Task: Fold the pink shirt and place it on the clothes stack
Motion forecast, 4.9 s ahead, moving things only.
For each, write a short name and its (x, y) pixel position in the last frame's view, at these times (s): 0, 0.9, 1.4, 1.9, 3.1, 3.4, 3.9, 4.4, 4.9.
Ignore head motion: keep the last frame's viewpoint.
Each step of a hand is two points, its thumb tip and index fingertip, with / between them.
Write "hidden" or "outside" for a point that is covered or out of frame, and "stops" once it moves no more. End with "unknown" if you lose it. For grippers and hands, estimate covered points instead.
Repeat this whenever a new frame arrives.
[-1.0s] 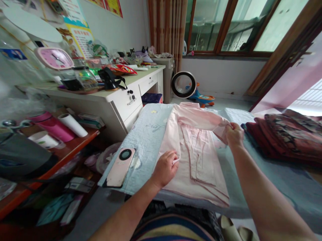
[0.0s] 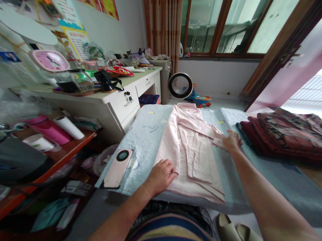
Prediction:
pink shirt: (188, 146) (186, 143) (186, 142) (187, 143) (183, 142) (183, 142) (183, 142) (184, 143) (184, 150)
left hand: (175, 173)/(173, 174) (171, 140)/(173, 134) (169, 132)/(172, 129) (174, 132)/(173, 126) (176, 134)/(174, 128) (176, 133)/(175, 127) (176, 134)/(175, 128) (176, 134)/(176, 128) (175, 134)/(176, 131)

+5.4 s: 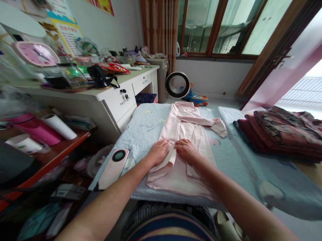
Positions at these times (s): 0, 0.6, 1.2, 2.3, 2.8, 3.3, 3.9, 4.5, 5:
pink shirt: (182, 137) (181, 142) (182, 141) (177, 140) (177, 138) stops
left hand: (168, 150)/(170, 143) (165, 168)/(167, 158) (170, 158)/(170, 150) (173, 122)/(173, 117) (172, 114)/(172, 115) unknown
right hand: (176, 151)/(174, 151) (176, 168)/(173, 169) (174, 152)/(172, 144) (174, 129)/(174, 124) (177, 126)/(177, 122) stops

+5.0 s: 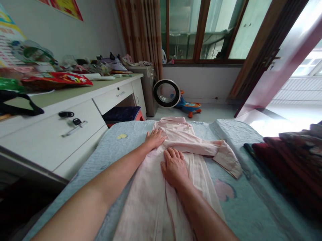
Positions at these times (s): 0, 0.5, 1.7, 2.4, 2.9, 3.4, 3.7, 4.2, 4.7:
pink shirt: (162, 177) (163, 177) (173, 177) (173, 178) (173, 180) (175, 183) stops
left hand: (165, 136)/(163, 131) (160, 134)/(163, 131) (167, 133)/(165, 129) (166, 133)/(165, 131) (172, 147)/(169, 140) (176, 153)/(178, 151) (171, 147)/(176, 148) (185, 156)/(185, 155) (174, 155)/(176, 145)
right hand: (163, 162)/(163, 154) (163, 162)/(163, 155) (227, 146)/(225, 146) (232, 148)/(231, 148) (235, 140)/(235, 143) (233, 144)/(230, 145) (236, 146)/(235, 147) (235, 146)/(231, 145) (231, 139)/(227, 139)

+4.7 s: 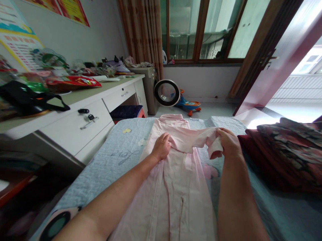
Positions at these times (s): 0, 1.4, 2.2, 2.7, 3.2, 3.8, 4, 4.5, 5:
pink shirt: (172, 167) (168, 177) (168, 177) (167, 179) (167, 178) stops
left hand: (171, 145)/(173, 138) (152, 177)/(153, 159) (146, 188)/(153, 170) (142, 202)/(152, 173) (143, 209)/(155, 182) (147, 202)/(153, 190) (146, 204)/(151, 194) (145, 207)/(151, 197) (143, 208)/(148, 201)
right hand: (216, 130)/(214, 130) (186, 152)/(183, 149) (185, 151)/(181, 145) (184, 152)/(180, 147) (185, 151)/(180, 147) (184, 153)/(180, 147) (185, 153)/(180, 147) (182, 152)/(181, 145) (182, 151)/(179, 149)

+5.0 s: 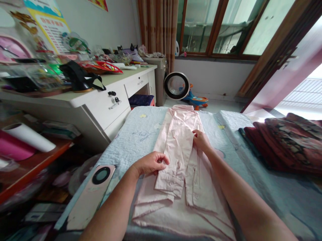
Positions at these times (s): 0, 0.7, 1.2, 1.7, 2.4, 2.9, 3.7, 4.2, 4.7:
left hand: (167, 169)/(169, 166) (163, 170)/(164, 167) (163, 161)/(165, 160) (169, 157)/(170, 152) (164, 157)/(168, 148) (161, 159)/(168, 151) (158, 158)/(164, 157) (168, 157)/(170, 148) (167, 161)/(168, 150)
right hand: (193, 136)/(191, 134) (194, 134)/(192, 132) (194, 134)/(189, 132) (192, 134)/(190, 127) (184, 139)/(182, 132) (183, 140)/(181, 132) (182, 141)/(179, 135) (191, 137)/(189, 132) (191, 134)/(188, 135)

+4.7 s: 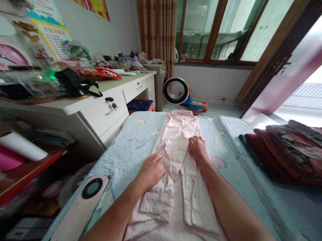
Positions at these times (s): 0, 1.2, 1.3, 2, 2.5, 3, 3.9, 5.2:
pink shirt: (179, 161) (179, 158) (178, 158) (177, 156) stops
left hand: (164, 171)/(166, 159) (174, 145)/(175, 138) (174, 146)/(174, 138) (172, 122)/(174, 120) (171, 122)/(173, 120) (171, 121)/(174, 119) (179, 129)/(177, 124) (173, 120)/(172, 115)
right hand: (190, 141)/(187, 142) (188, 140)/(182, 137) (188, 140)/(182, 137) (189, 140)/(183, 136) (189, 141)/(185, 139) (186, 141)/(182, 137) (181, 146)/(178, 140) (181, 147)/(178, 139)

